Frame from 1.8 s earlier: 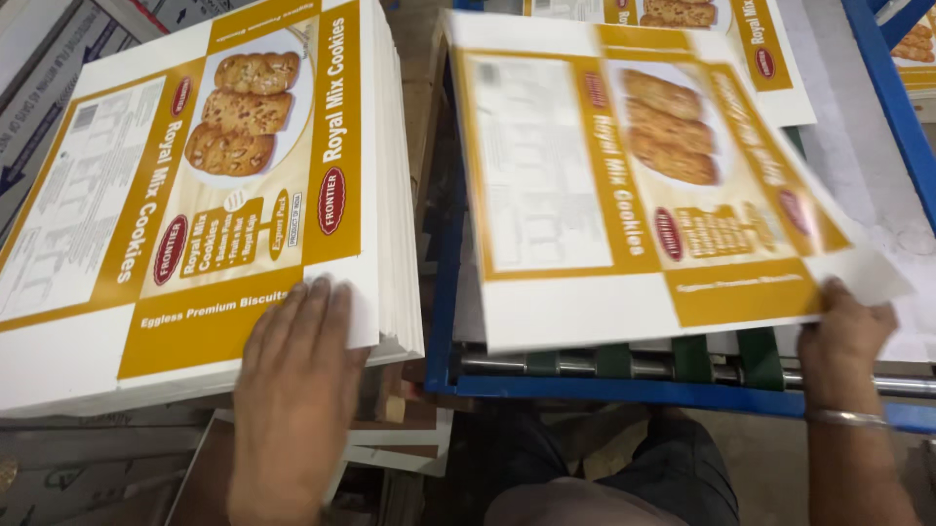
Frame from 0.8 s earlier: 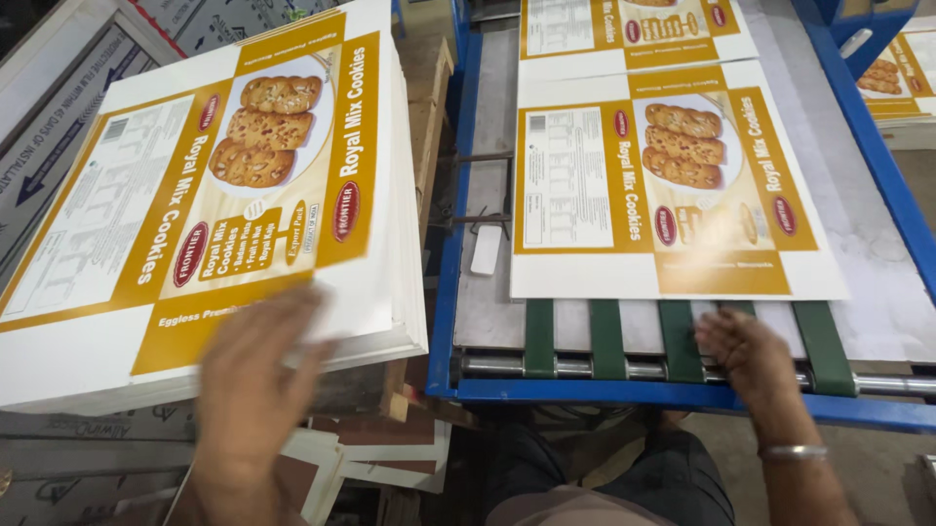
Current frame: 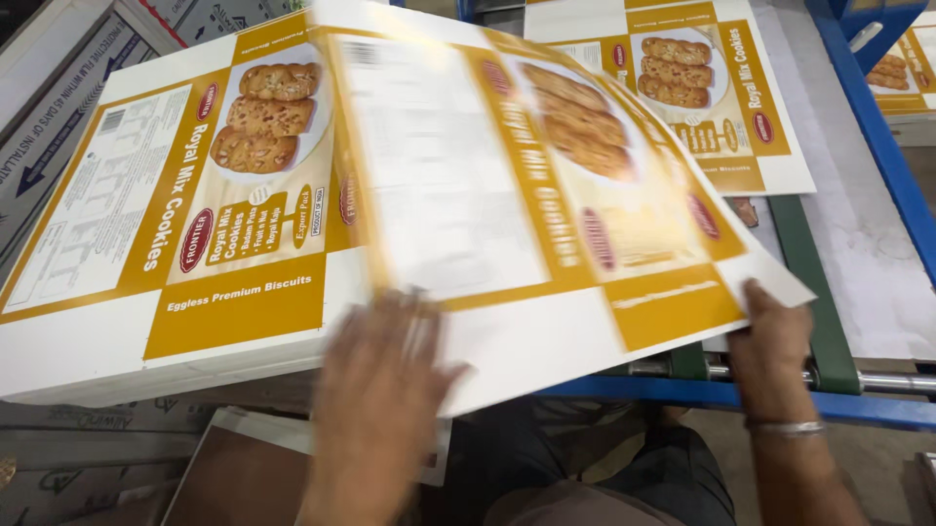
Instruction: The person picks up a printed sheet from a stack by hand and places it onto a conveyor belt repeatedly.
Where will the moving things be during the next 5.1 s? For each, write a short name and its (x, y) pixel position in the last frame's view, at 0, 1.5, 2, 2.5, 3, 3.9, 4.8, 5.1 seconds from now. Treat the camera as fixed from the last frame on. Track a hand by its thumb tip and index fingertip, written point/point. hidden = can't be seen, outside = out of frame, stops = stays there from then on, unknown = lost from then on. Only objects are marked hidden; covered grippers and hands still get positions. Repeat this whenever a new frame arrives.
printed cookie box sheet: (526, 197) (676, 132) (676, 132) (676, 132) (676, 132) (676, 132) hidden hidden
printed cookie box sheet: (197, 190) (202, 187) (400, 195) (695, 198) (688, 260) (645, 52) stops
printed cookie box sheet: hidden hidden (198, 179) (198, 179) (198, 179) (206, 182) (203, 174) (242, 178)
left hand: (469, 366)/(438, 310) (296, 344)/(296, 289) (594, 403)/(573, 331) (353, 322)/(343, 276) (345, 316)/(335, 271) (306, 317)/(305, 280) (343, 315)/(337, 268) (405, 303)/(395, 255)
right hand: (747, 280)/(750, 264) (754, 334)/(734, 329) (645, 307)/(629, 280) (854, 310)/(881, 305) (865, 403)/(884, 383) (763, 337)/(746, 331) (710, 333)/(690, 324) (664, 338)/(631, 311)

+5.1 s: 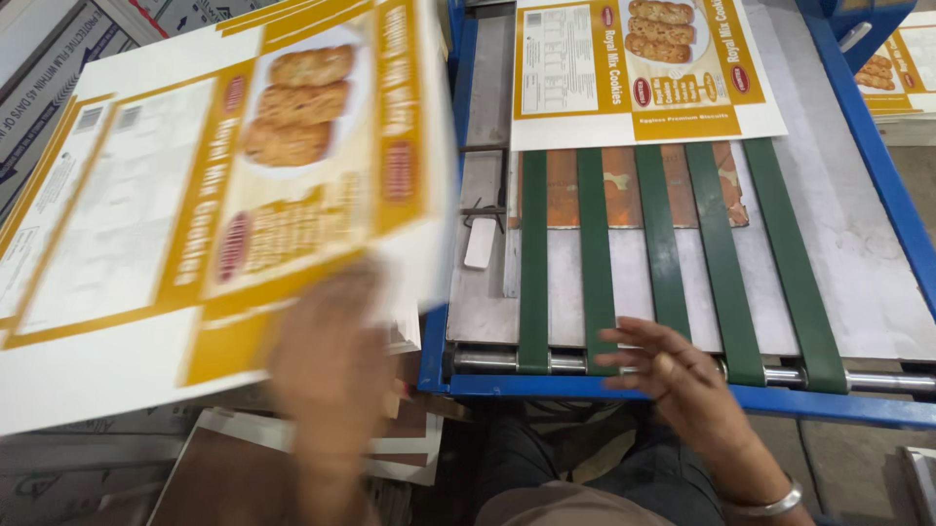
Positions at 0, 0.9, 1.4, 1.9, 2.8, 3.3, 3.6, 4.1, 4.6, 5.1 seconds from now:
printed cookie box sheet: (227, 197) (673, 192) (660, 99) (660, 99) (660, 99) (660, 99) hidden hidden hidden hidden
printed cookie box sheet: hidden (196, 197) (191, 196) (428, 188) (673, 218) (626, 23) stops
printed cookie box sheet: hidden hidden hidden (144, 189) (144, 189) (199, 178) (304, 202) (585, 191) (682, 257) (670, 207)
left hand: (397, 319)/(386, 271) (339, 356)/(336, 311) (262, 359)/(264, 299) (571, 409)/(545, 332) (355, 347)/(343, 298) (258, 316)/(258, 271) (458, 329)/(458, 283) (388, 340)/(355, 283) (336, 336)/(331, 295) (334, 345)/(330, 296)
right hand: (657, 346)/(624, 318) (843, 281)/(868, 266) (723, 265)/(707, 262) (658, 288)/(647, 266) (838, 330)/(860, 324) (699, 320)/(681, 314) (643, 332)/(610, 301) (774, 278)/(788, 265) (853, 384)/(876, 368) (817, 305)/(823, 302)

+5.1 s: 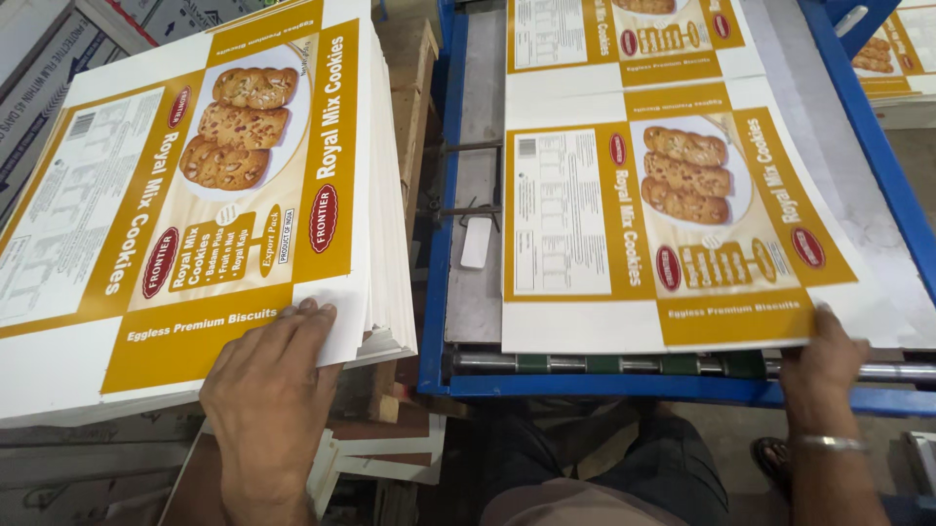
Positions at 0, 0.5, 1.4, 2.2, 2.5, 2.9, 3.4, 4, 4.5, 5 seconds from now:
printed cookie box sheet: (670, 212) (613, 28) (613, 28) (613, 28) (613, 28) (613, 28) hidden hidden hidden hidden
printed cookie box sheet: (183, 202) (177, 205) (624, 189) (660, 219) (627, 13) stops
printed cookie box sheet: hidden hidden (157, 197) (182, 198) (176, 204) (244, 230) (554, 195) (676, 273) (668, 214) outside
printed cookie box sheet: hidden hidden hidden hidden hidden (46, 211) (46, 211) (175, 191) (192, 187) (184, 190)
left hand: (328, 361)/(322, 313) (255, 334)/(257, 295) (341, 332)/(331, 279) (314, 351)/(302, 309) (309, 366)/(296, 310) (400, 346)/(396, 287) (410, 348)/(360, 278) (316, 335)/(311, 294) (315, 337)/(311, 299) (226, 331)/(221, 281)
right hand: (822, 305)/(828, 302) (700, 330)/(679, 323) (810, 280)/(825, 261) (825, 323)/(836, 313) (728, 321)/(712, 318) (627, 345)/(596, 319) (757, 284)/(767, 261) (848, 411)/(866, 387) (787, 321)/(783, 314) (684, 329)/(662, 317)

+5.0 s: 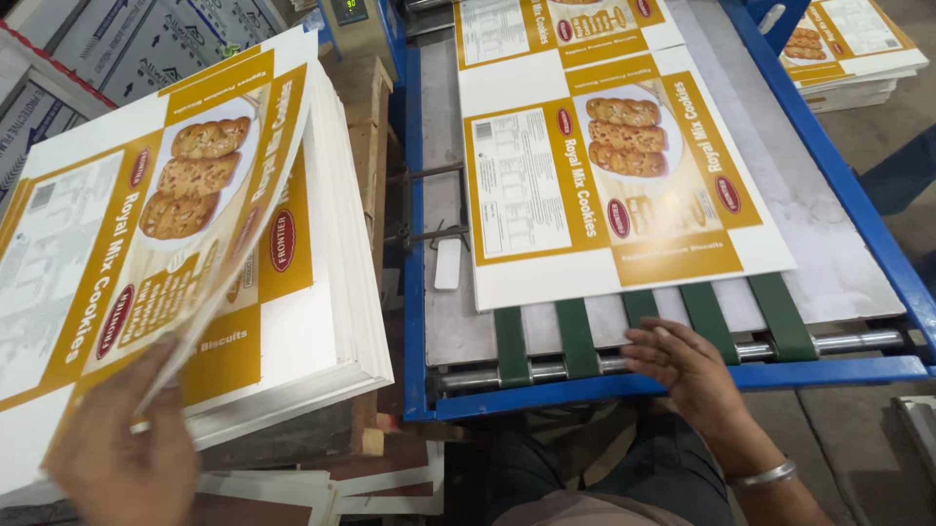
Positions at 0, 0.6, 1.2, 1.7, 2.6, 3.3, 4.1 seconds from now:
printed cookie box sheet: (146, 256) (477, 223) (653, 264) (631, 225) (548, 56) stops
printed cookie box sheet: hidden (136, 242) (130, 243) (142, 245) (317, 224) (638, 224) (624, 218)
printed cookie box sheet: hidden hidden hidden hidden (33, 271) (33, 271) (145, 242)
left hand: (201, 390)/(191, 340) (410, 396)/(351, 335) (298, 379)/(274, 336) (297, 388)/(273, 339) (539, 387)/(516, 318) (298, 362)/(282, 327) (302, 393)/(284, 348)
right hand: (661, 331)/(640, 321) (701, 275)/(701, 256) (822, 382)/(839, 361) (781, 310)/(791, 301) (592, 302)/(574, 279) (820, 309)/(829, 312) (746, 320)/(743, 312)

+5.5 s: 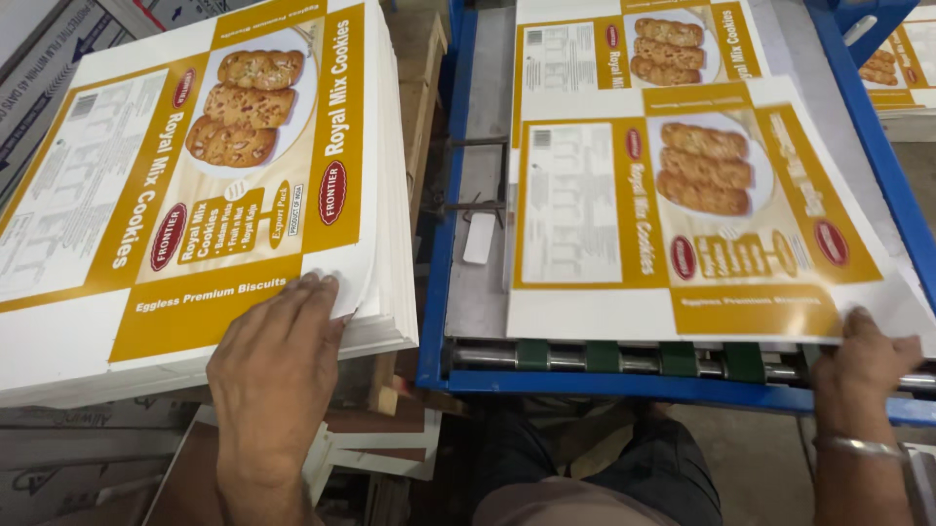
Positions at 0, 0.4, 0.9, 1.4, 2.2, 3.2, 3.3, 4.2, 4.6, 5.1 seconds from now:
printed cookie box sheet: (687, 212) (695, 272) (682, 213) (616, 20) (616, 20) (616, 20) (616, 20) hidden hidden hidden
printed cookie box sheet: (183, 178) (190, 163) (190, 190) (235, 194) (674, 208) (647, 15) stops
printed cookie box sheet: hidden hidden hidden hidden (182, 167) (173, 179) (171, 183) (524, 183) (685, 211) (689, 251)
printed cookie box sheet: hidden hidden hidden hidden hidden hidden hidden (172, 163) (172, 163) (187, 173)
left hand: (334, 322)/(325, 286) (327, 340)/(319, 299) (329, 357)/(321, 307) (370, 318)/(375, 270) (343, 324)/(329, 276) (327, 348)/(318, 296) (317, 345)/(311, 289) (489, 423)/(456, 346) (342, 314)/(329, 266) (316, 335)/(317, 295)
right hand: (852, 309)/(884, 302) (865, 427)/(880, 405) (794, 335)/(791, 329) (677, 344)/(649, 319) (841, 320)/(867, 317) (783, 339)/(771, 331) (775, 350)/(757, 342) (755, 278)/(756, 253) (854, 322)/(872, 314) (864, 411)/(878, 388)

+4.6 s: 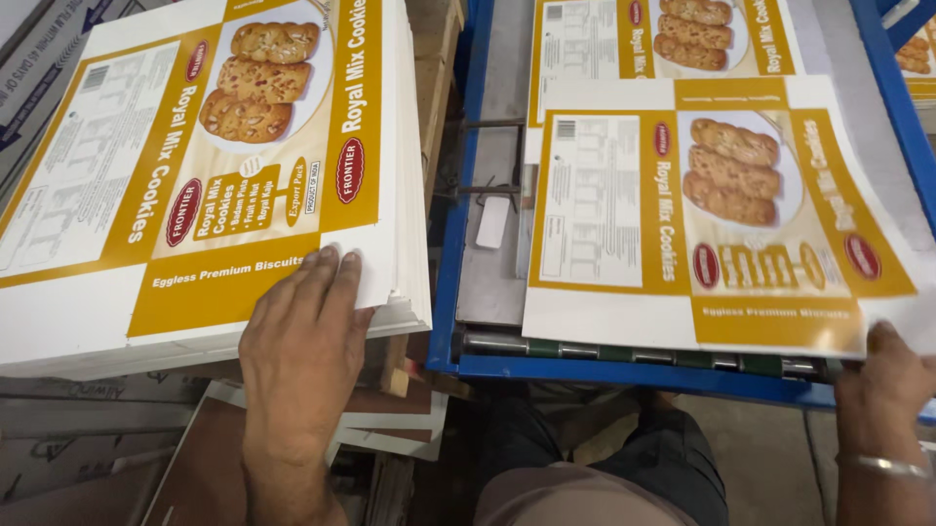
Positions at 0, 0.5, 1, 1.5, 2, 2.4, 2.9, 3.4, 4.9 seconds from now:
printed cookie box sheet: (709, 212) (719, 257) (693, 8) (693, 8) (693, 8) (693, 8) (693, 8) (693, 8) hidden
printed cookie box sheet: (202, 153) (212, 168) (216, 174) (366, 197) (641, 177) (724, 254) (700, 243) (696, 176) (696, 176)
printed cookie box sheet: hidden hidden hidden (121, 178) (121, 178) (218, 156) (219, 171) (211, 171) (710, 286)
left hand: (360, 309)/(349, 262) (335, 330)/(336, 290) (334, 352)/(330, 295) (553, 357)/(542, 292) (385, 320)/(366, 262) (347, 320)/(342, 278) (337, 327)/(326, 285) (302, 347)/(304, 275) (337, 320)/(329, 283)
right hand: (878, 327)/(897, 319) (885, 418)/(900, 395) (774, 340)/(757, 333) (648, 355)/(622, 316) (833, 299)/(855, 287) (898, 402)/(911, 381) (882, 368)/(903, 351) (736, 352)/(713, 342) (895, 447)/(913, 424)

